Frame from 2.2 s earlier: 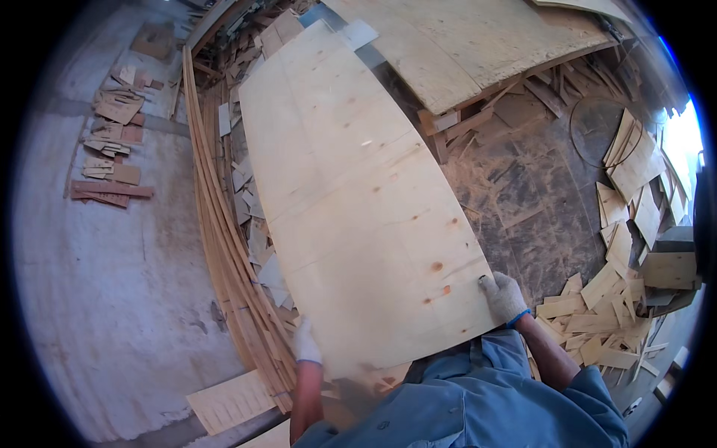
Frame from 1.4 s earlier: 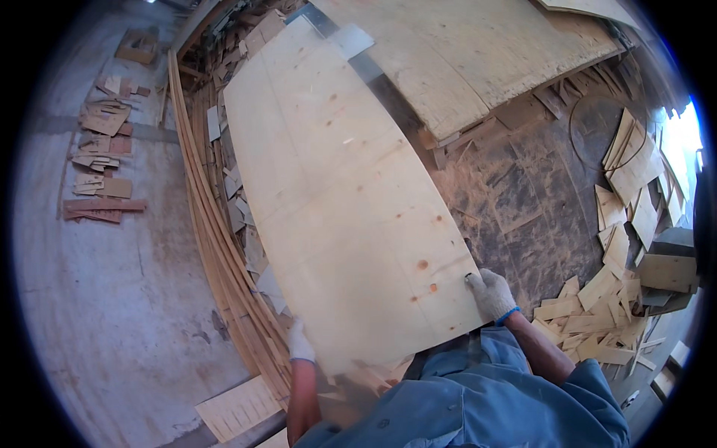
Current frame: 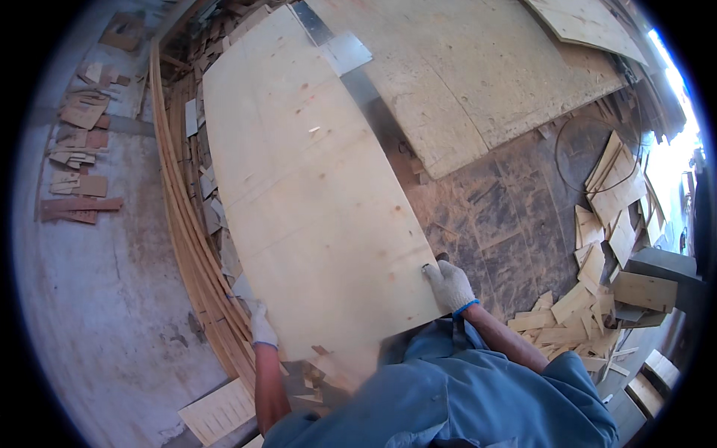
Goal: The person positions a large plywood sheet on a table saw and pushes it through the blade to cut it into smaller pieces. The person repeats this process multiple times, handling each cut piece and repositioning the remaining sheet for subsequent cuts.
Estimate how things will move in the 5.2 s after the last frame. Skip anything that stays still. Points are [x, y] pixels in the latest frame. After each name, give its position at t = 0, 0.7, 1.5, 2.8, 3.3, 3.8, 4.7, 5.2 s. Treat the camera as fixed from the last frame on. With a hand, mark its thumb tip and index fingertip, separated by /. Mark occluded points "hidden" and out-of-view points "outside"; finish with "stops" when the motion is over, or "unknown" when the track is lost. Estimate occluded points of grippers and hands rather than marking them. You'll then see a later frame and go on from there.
large pale knotty plywood sheet: [307, 177] [301, 163] [292, 146] [282, 120] [280, 112] [279, 107] [317, 217] [348, 272]
left hand: [260, 302]/[263, 296] [252, 285]/[258, 281] [240, 264]/[244, 262] [227, 233]/[235, 233] [223, 220]/[232, 219] [224, 209]/[233, 209] [300, 329]/[308, 322] [333, 368]/[339, 360]
right hand: [427, 274]/[432, 275] [415, 254]/[422, 259] [401, 227]/[407, 231] [383, 183]/[392, 195] [377, 166]/[385, 179] [371, 154]/[379, 166] [464, 281]/[464, 276] [489, 332]/[491, 331]

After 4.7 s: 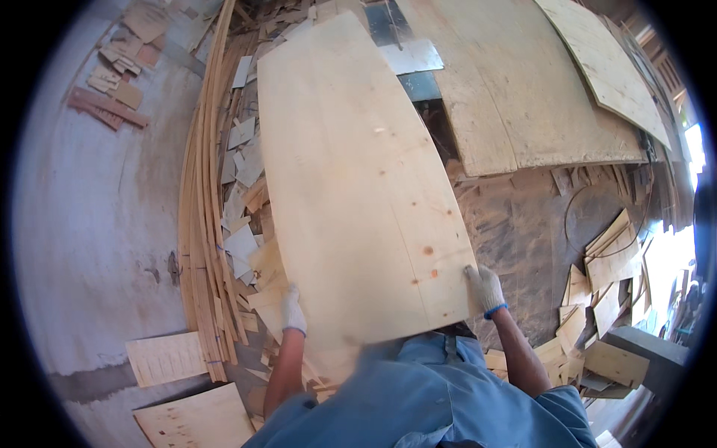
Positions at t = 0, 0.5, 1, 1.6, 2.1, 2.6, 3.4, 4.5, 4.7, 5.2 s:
large pale knotty plywood sheet: [353, 179] [363, 239] [384, 279] [435, 293] [465, 295] [467, 274] [461, 262] [459, 256] [458, 258] [455, 238]
left hand: [294, 285]/[302, 282] [310, 338]/[317, 333] [332, 376]/[340, 370] [358, 389]/[368, 386] [375, 387]/[382, 381] [383, 377]/[391, 372] [382, 373]/[389, 372] [380, 370]/[389, 374] [387, 374]/[390, 370] [375, 353]/[383, 351]
right hand: [468, 276]/[468, 274] [477, 336]/[477, 337] [488, 386]/[490, 386] [511, 388]/[510, 391] [544, 373]/[540, 374] [549, 357]/[546, 360] [548, 355]/[546, 356] [546, 352]/[544, 353] [552, 352]/[547, 357] [548, 334]/[544, 340]

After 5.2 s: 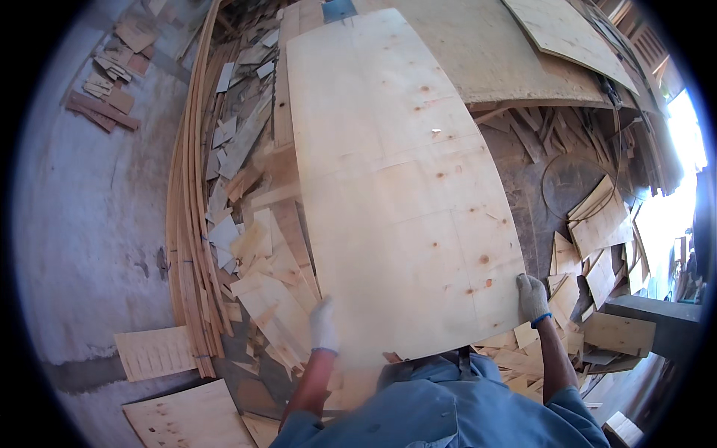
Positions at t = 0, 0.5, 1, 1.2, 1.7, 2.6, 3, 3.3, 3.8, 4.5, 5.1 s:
large pale knotty plywood sheet: [395, 174] [390, 153] [396, 171] [397, 169] [389, 136] [381, 115] [379, 113] [379, 114] [380, 106] [386, 131] [383, 122]
left hand: [326, 298]/[337, 299] [321, 270]/[330, 281] [338, 301]/[346, 300] [338, 300]/[348, 299] [326, 255]/[336, 259] [322, 229]/[331, 239] [317, 227]/[327, 236] [316, 232]/[326, 239] [315, 220]/[324, 227] [325, 248]/[334, 253] [321, 243]/[328, 245]
right hand: [521, 277]/[519, 286] [518, 249]/[517, 259] [527, 276]/[523, 286] [528, 274]/[525, 283] [520, 232]/[519, 241] [511, 202]/[509, 213] [505, 203]/[503, 218] [507, 206]/[507, 221] [505, 198]/[507, 209] [517, 234]/[519, 244] [514, 224]/[514, 233]

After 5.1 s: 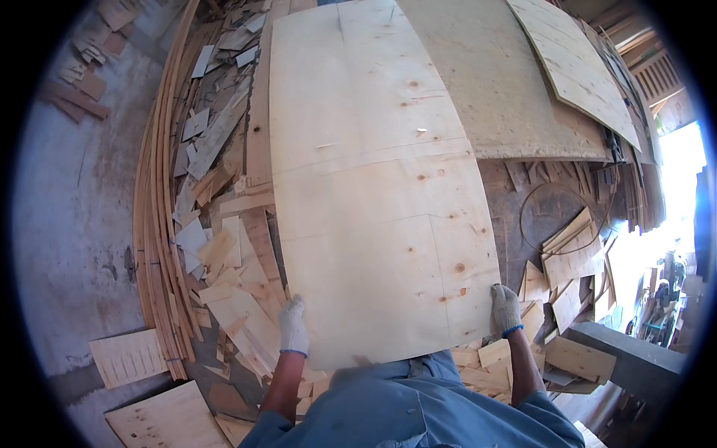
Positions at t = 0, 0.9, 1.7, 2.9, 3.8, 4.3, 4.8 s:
large pale knotty plywood sheet: [373, 166] [369, 137] [364, 122] [361, 95] [362, 87] [360, 78] [359, 72]
left hand: [299, 298]/[306, 297] [290, 266]/[300, 270] [287, 249]/[297, 254] [287, 208]/[295, 212] [291, 234]/[298, 236] [289, 221]/[297, 223] [287, 210]/[294, 209]
right hand: [495, 289]/[493, 294] [494, 257]/[492, 266] [488, 240]/[489, 246] [481, 196]/[481, 208] [486, 182]/[485, 197] [482, 167]/[482, 182] [479, 158]/[479, 173]

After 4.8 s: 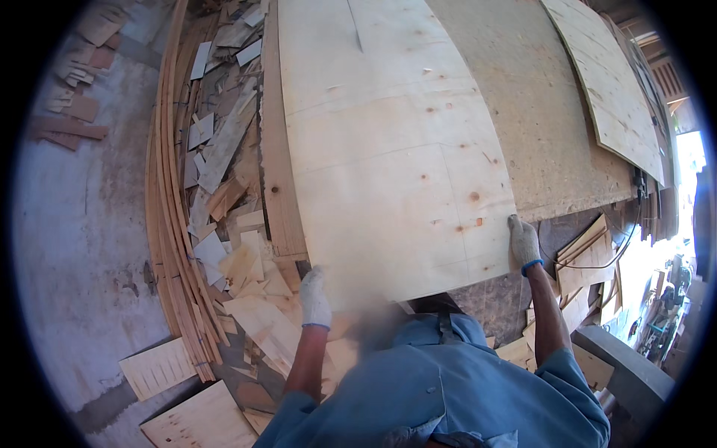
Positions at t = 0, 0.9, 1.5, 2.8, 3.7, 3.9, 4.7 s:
large pale knotty plywood sheet: [388, 110] [387, 95] [383, 88] [383, 77] [379, 67] [380, 61] [363, 126]
left hand: [318, 272]/[325, 268] [315, 253]/[319, 248] [311, 238]/[320, 237] [308, 211]/[317, 211] [306, 212]/[317, 212] [297, 216]/[305, 215] [263, 345]/[273, 346]
right hand: [513, 218]/[510, 228] [512, 196]/[510, 210] [509, 188]/[508, 202] [504, 166]/[503, 179] [509, 163]/[505, 176] [505, 170]/[500, 181] [467, 260]/[457, 267]

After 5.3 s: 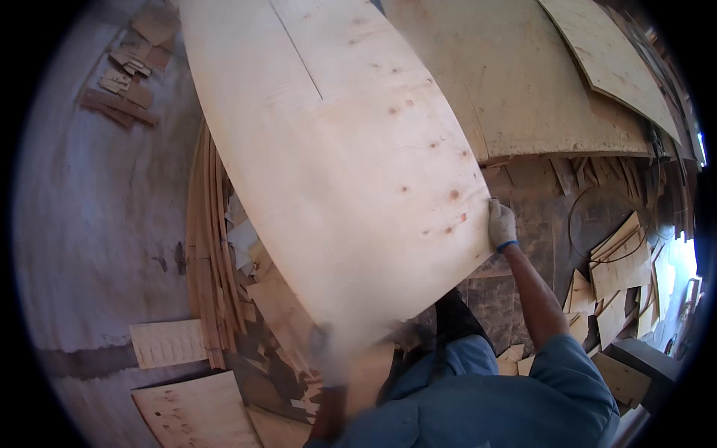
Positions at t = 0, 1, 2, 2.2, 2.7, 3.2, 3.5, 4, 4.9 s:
large pale knotty plywood sheet: [336, 121] [379, 177] [383, 149] [379, 146] [385, 108] [386, 110] [386, 112] [384, 111] [379, 102]
left hand: [331, 329]/[331, 326] [501, 301]/[503, 298] [281, 251]/[286, 244] [277, 248]/[282, 240] [282, 196]/[285, 193] [275, 193]/[281, 191] [275, 192]/[282, 190] [274, 189]/[280, 188] [273, 176]/[279, 177]
right hand: [495, 203]/[489, 210] [548, 300]/[535, 309] [551, 197]/[540, 192] [546, 186]/[534, 183] [513, 159]/[503, 163] [493, 155]/[482, 165] [490, 163]/[482, 173] [490, 167]/[483, 177] [488, 146]/[477, 158]

